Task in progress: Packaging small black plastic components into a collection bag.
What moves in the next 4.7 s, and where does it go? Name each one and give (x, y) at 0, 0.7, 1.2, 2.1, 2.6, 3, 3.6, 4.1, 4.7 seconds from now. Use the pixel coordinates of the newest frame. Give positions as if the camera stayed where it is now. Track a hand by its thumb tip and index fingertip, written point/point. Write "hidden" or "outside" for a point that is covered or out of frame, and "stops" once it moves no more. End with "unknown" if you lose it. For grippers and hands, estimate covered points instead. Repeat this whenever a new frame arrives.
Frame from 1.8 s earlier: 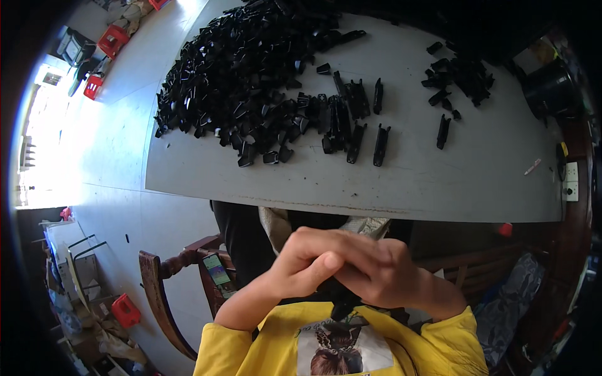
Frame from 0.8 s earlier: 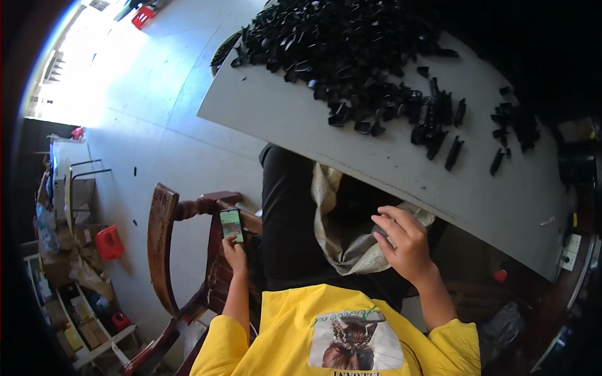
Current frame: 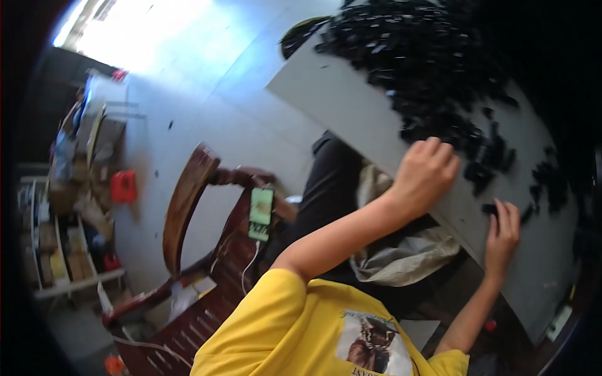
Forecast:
long black plastic clip: (490, 209) (431, 245) (375, 251) (450, 219) (477, 204) (455, 252) (475, 223) (489, 200) hidden
long black plastic clip: (482, 183) (482, 183) (482, 183) (482, 183) (477, 189) (454, 230) hidden hidden hidden
small black plastic cap: hidden (395, 244) (348, 245) hidden hidden hidden hidden hidden hidden
small black plastic cap: hidden (425, 150) (425, 150) (425, 150) (426, 157) (444, 215) hidden hidden hidden
small black plastic cap: hidden hidden hidden hidden hidden hidden hidden (402, 128) (410, 147)
left hand: (441, 173)/(444, 164) (396, 255)/(401, 236) (351, 257)/(354, 227) (414, 263)/(426, 263) (414, 165)/(419, 162) (426, 222)/(434, 216) (457, 238)/(458, 261) (393, 146)/(399, 138) (406, 157)/(410, 151)
right hand: (495, 217)/(498, 200) (429, 245)/(436, 230) (374, 261)/(382, 242) (385, 275)/(386, 264) (484, 208)/(487, 193) (459, 246)/(464, 220) (424, 266)/(425, 251) (472, 185)/(485, 191) (468, 171)/(481, 164)

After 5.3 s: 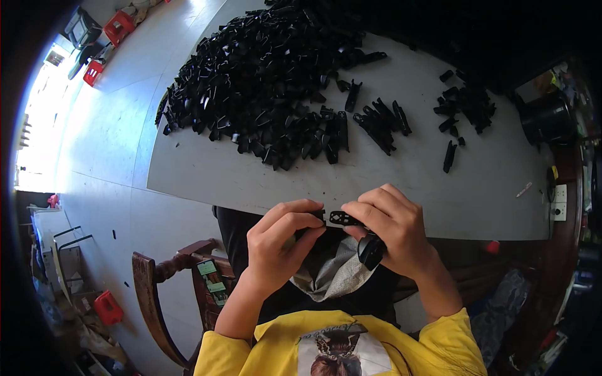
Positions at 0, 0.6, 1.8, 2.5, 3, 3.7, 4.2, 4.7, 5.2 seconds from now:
long black plastic clip: (343, 131) (343, 131) (368, 158) (362, 205) (341, 224) hidden hidden hidden hidden
long black plastic clip: hidden hidden hidden hidden hidden (381, 136) (381, 136) (366, 145) (339, 208)
small black plastic cap: hidden hidden hidden (295, 188) (325, 224) hidden hidden hidden hidden
small black plastic cap: hidden hidden hidden (288, 166) (288, 166) (288, 166) (288, 166) (300, 187) (317, 212)
left hand: (316, 229)/(315, 221) (327, 252)/(354, 264) (278, 162)/(267, 157) (287, 198)/(285, 192) (318, 235)/(318, 230) (321, 262)/(353, 281) (318, 221)/(325, 214) (299, 195)/(295, 187) (317, 228)/(313, 224)
right hand: (348, 226)/(349, 208) (332, 273)/(329, 262) (388, 178)/(379, 153) (361, 210)/(363, 195) (356, 229)/(348, 213) (335, 285)/(327, 276) (349, 233)/(349, 222) (389, 165)/(381, 143) (365, 228)/(359, 201)

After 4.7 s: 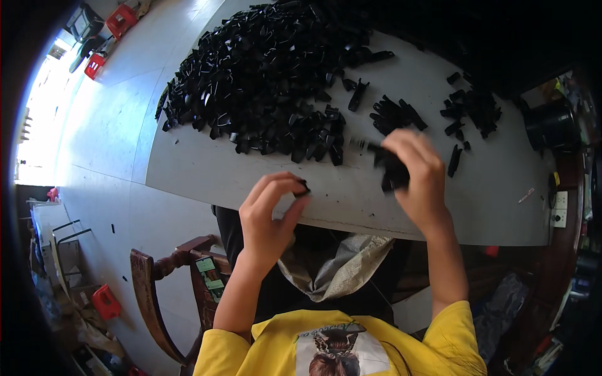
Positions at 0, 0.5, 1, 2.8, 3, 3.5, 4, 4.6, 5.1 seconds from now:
long black plastic clip: hidden hidden hidden (387, 154) (387, 154) (387, 154) (387, 154) (367, 199) (362, 226)
long black plastic clip: hidden hidden hidden (355, 187) (343, 204) (358, 199) (371, 195) (384, 216) (382, 245)
long black plastic clip: (371, 148) (341, 215) hidden hidden hidden hidden hidden hidden hidden
small black plastic cap: (301, 189) (318, 217) hidden hidden hidden hidden hidden hidden hidden
small black plastic cap: hidden hidden hidden (307, 179) (318, 204) hidden hidden hidden hidden
small black plastic cap: hidden hidden hidden hidden hidden hidden hidden (325, 192) (335, 225)
left hand: (300, 195)/(296, 188) (318, 231)/(314, 227) (315, 258)/(347, 269) (302, 184)/(298, 180) (315, 214)/(313, 209) (324, 253)/(338, 256) (327, 188)/(328, 176) (323, 201)/(321, 194) (338, 239)/(333, 233)
right hand: (393, 167)/(385, 144) (367, 232)/(361, 204) (340, 279)/(333, 273) (371, 186)/(356, 182) (364, 198)/(349, 194) (336, 266)/(339, 245) (366, 202)/(376, 185) (375, 206)/(373, 189) (367, 236)/(359, 218)

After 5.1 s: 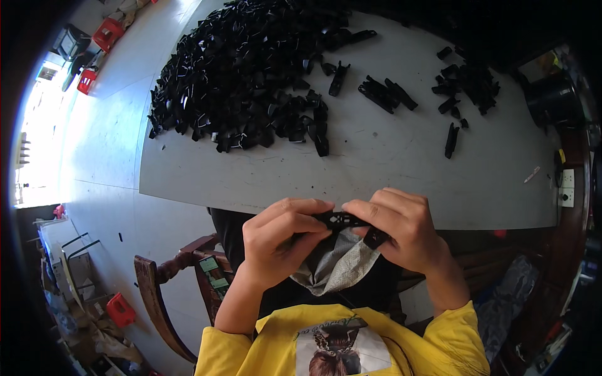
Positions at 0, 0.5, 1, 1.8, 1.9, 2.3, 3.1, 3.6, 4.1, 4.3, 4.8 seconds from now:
long black plastic clip: (376, 99) (376, 99) (368, 124) hidden hidden hidden hidden hidden hidden hidden hidden
long black plastic clip: hidden hidden (381, 89) (381, 89) (381, 89) (381, 89) (377, 139) (358, 181) (341, 212) (342, 219) hidden
small black plastic cap: hidden hidden hidden hidden hidden hidden hidden (293, 186) (315, 210) (317, 218) hidden
small black plastic cap: hidden hidden hidden hidden hidden hidden (303, 171) (301, 173) (324, 160) stops
left hand: (326, 233)/(321, 228) (335, 200)/(339, 194) (292, 167)/(293, 163) (325, 244)/(326, 233) (323, 246)/(335, 240) (342, 208)/(351, 205) (312, 172)/(302, 158) (309, 189)/(290, 162) (327, 224)/(312, 191) (332, 231)/(317, 201) (304, 252)/(355, 261)
right hand: (360, 228)/(348, 210) (349, 223)/(343, 214) (390, 143)/(384, 128) (359, 240)/(347, 220) (353, 247)/(341, 231) (351, 221)/(344, 209) (375, 162)/(383, 146) (363, 197)/(361, 174) (364, 225)/(354, 202) (365, 232)/(355, 206) (346, 276)/(335, 267)

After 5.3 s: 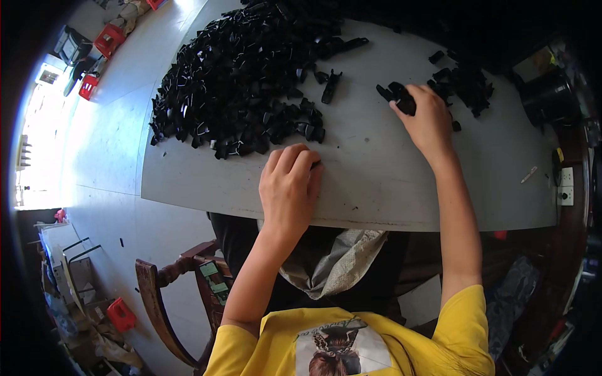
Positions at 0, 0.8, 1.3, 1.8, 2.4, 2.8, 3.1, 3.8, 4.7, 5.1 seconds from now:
long black plastic clip: (388, 94) (336, 208) hidden hidden hidden hidden hidden hidden hidden hidden
long black plastic clip: (331, 86) (331, 86) (331, 86) (331, 92) (351, 183) (357, 176) (370, 173) (367, 211) (351, 239) hidden
small black plastic cap: (315, 164) (319, 211) hidden hidden hidden hidden hidden hidden hidden hidden
small black plastic cap: hidden hidden hidden hidden (321, 148) (321, 148) (323, 148) (325, 193) (335, 241) hidden
left hand: (315, 168)/(314, 158) (317, 223)/(314, 217) (334, 245)/(353, 248) (306, 142)/(312, 125) (310, 184)/(310, 169) (310, 172)/(312, 161) (313, 160)/(319, 149) (324, 201)/(320, 196) (330, 251)/(331, 248) (316, 268)/(342, 267)
right hand: (398, 106)/(407, 97) (358, 220)/(353, 196) (331, 258)/(326, 250) (358, 98)/(340, 81) (362, 191)/(371, 169) (361, 188)/(371, 177) (372, 184)/(379, 176) (378, 222)/(385, 205) (374, 252)/(378, 232) (358, 281)/(359, 277)

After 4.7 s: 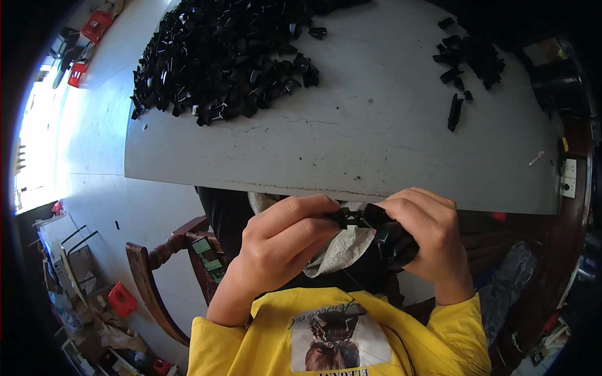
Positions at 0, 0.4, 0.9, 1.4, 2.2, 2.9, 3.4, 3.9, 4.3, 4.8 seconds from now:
long black plastic clip: (454, 112) (454, 112) (454, 112) (454, 112) (454, 112) (376, 237) (378, 248) (379, 253) (384, 254) hidden
small black plastic cap: hidden hidden hidden hidden hidden (342, 231) (345, 242) (345, 246) (351, 249) hidden
left hand: (327, 229)/(329, 225) (312, 252)/(342, 248) (295, 279)/(343, 290) (315, 184)/(316, 166) (294, 202)/(298, 185) (338, 244)/(331, 239) (339, 254)/(339, 250) (341, 258)/(339, 255) (347, 260)/(346, 256) (364, 288)/(385, 293)
right hand: (378, 231)/(384, 208) (358, 263)/(360, 259) (329, 305)/(334, 303) (361, 283)/(362, 272) (393, 209)/(397, 180) (367, 247)/(375, 220) (369, 255)/(375, 231) (372, 261)/(378, 235) (377, 263)/(383, 235) (339, 290)/(336, 276)

